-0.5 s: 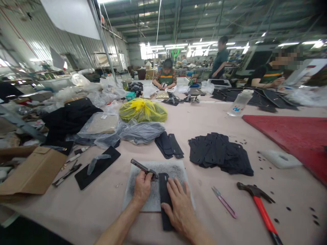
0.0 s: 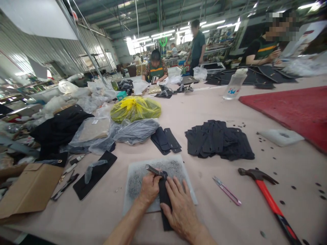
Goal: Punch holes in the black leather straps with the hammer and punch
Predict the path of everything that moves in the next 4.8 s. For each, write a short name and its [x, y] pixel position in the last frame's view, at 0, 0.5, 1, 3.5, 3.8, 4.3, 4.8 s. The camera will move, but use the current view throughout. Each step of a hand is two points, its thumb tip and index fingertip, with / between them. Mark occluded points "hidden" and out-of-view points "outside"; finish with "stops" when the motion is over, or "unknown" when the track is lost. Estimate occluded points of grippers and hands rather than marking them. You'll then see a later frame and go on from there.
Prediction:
metal hole punch: [156, 171] [156, 170] [159, 171] [163, 170] [163, 169] [162, 169] [149, 168]
red-handled claw hammer: [268, 197] [268, 197] [268, 197] hidden [227, 177] [254, 186] [254, 186]
left hand: [158, 175]/[163, 172] [160, 174]/[164, 172] [160, 174]/[165, 172] [161, 176]/[164, 176] [161, 175]/[164, 176] [161, 175]/[164, 175] [154, 174]/[157, 175]

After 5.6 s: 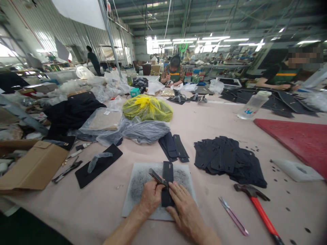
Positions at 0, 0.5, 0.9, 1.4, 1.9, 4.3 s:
metal hole punch: [158, 178] [158, 177] [157, 166] [162, 171] [166, 172] [175, 171]
black leather strap: [168, 184] [168, 184] [171, 189] [173, 202] [174, 202] [171, 204]
red-handled claw hammer: [262, 213] [262, 213] [262, 213] [262, 213] [262, 213] [226, 186]
left hand: [162, 184]/[166, 183] [161, 182]/[166, 181] [161, 172]/[165, 172] [168, 176]/[171, 176] [171, 176]/[175, 176] [171, 178]/[175, 178]
right hand: [171, 209]/[167, 188] [171, 207]/[169, 189] [176, 212]/[172, 211] [179, 207]/[175, 195] [178, 202]/[175, 187] [227, 198]/[229, 201]

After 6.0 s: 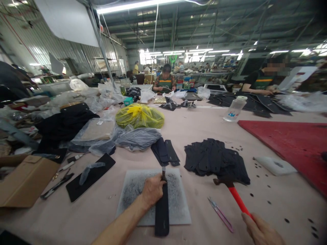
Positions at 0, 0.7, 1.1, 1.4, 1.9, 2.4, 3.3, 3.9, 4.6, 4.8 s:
metal hole punch: [164, 174] [164, 174] [163, 173] [162, 172] [152, 165] [142, 180] [153, 189] [154, 190] [130, 189] [124, 188]
black leather strap: [162, 208] [162, 208] [162, 208] [162, 208] [162, 206] [161, 203] [161, 184] [161, 183] [160, 186] [160, 186]
red-handled claw hammer: [241, 203] [200, 167] [205, 173] [238, 203] [246, 217] stops
pink thread snips: [220, 214] [220, 214] [220, 214] [220, 214] [220, 214] [220, 214] [220, 214] [220, 214] [220, 214] [210, 220]
left hand: [162, 182]/[164, 180] [162, 182]/[164, 181] [161, 182]/[164, 181] [162, 180]/[164, 180] [157, 172]/[158, 172] [147, 185]/[149, 187] [158, 195]/[163, 192] [158, 194]/[163, 192] unknown
right hand: [242, 213]/[247, 227] [202, 178]/[206, 185] [207, 184]/[209, 191] [239, 210]/[238, 213] [161, 243]/[160, 202] [161, 232]/[159, 198] [167, 205]/[165, 187] [168, 204]/[166, 186] [184, 198]/[184, 186] [215, 204]/[213, 202]

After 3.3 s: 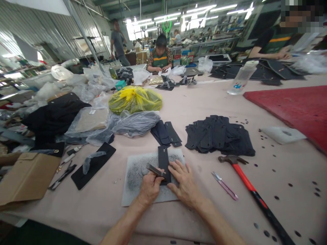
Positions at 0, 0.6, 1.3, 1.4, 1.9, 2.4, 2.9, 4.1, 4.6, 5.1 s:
metal hole punch: [156, 171] [157, 172] [132, 173] [125, 174] [87, 231] outside outside outside outside outside
pink thread snips: [225, 185] [225, 185] [225, 185] [214, 191] [176, 212] [123, 241] outside outside outside outside
right hand: [171, 184]/[168, 168] [172, 183]/[168, 167] [187, 176]/[187, 165] [220, 179]/[217, 176] unknown

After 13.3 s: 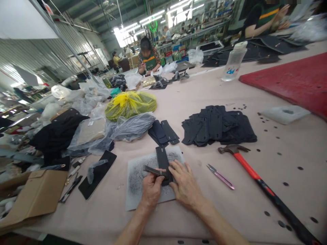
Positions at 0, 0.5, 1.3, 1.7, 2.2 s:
metal hole punch: [155, 171] [157, 175] [157, 175] [163, 172] [164, 172]
right hand: [175, 183]/[168, 168] [175, 183]/[169, 168] [175, 182]/[168, 169] [175, 183]/[168, 169] [236, 175]/[238, 164]

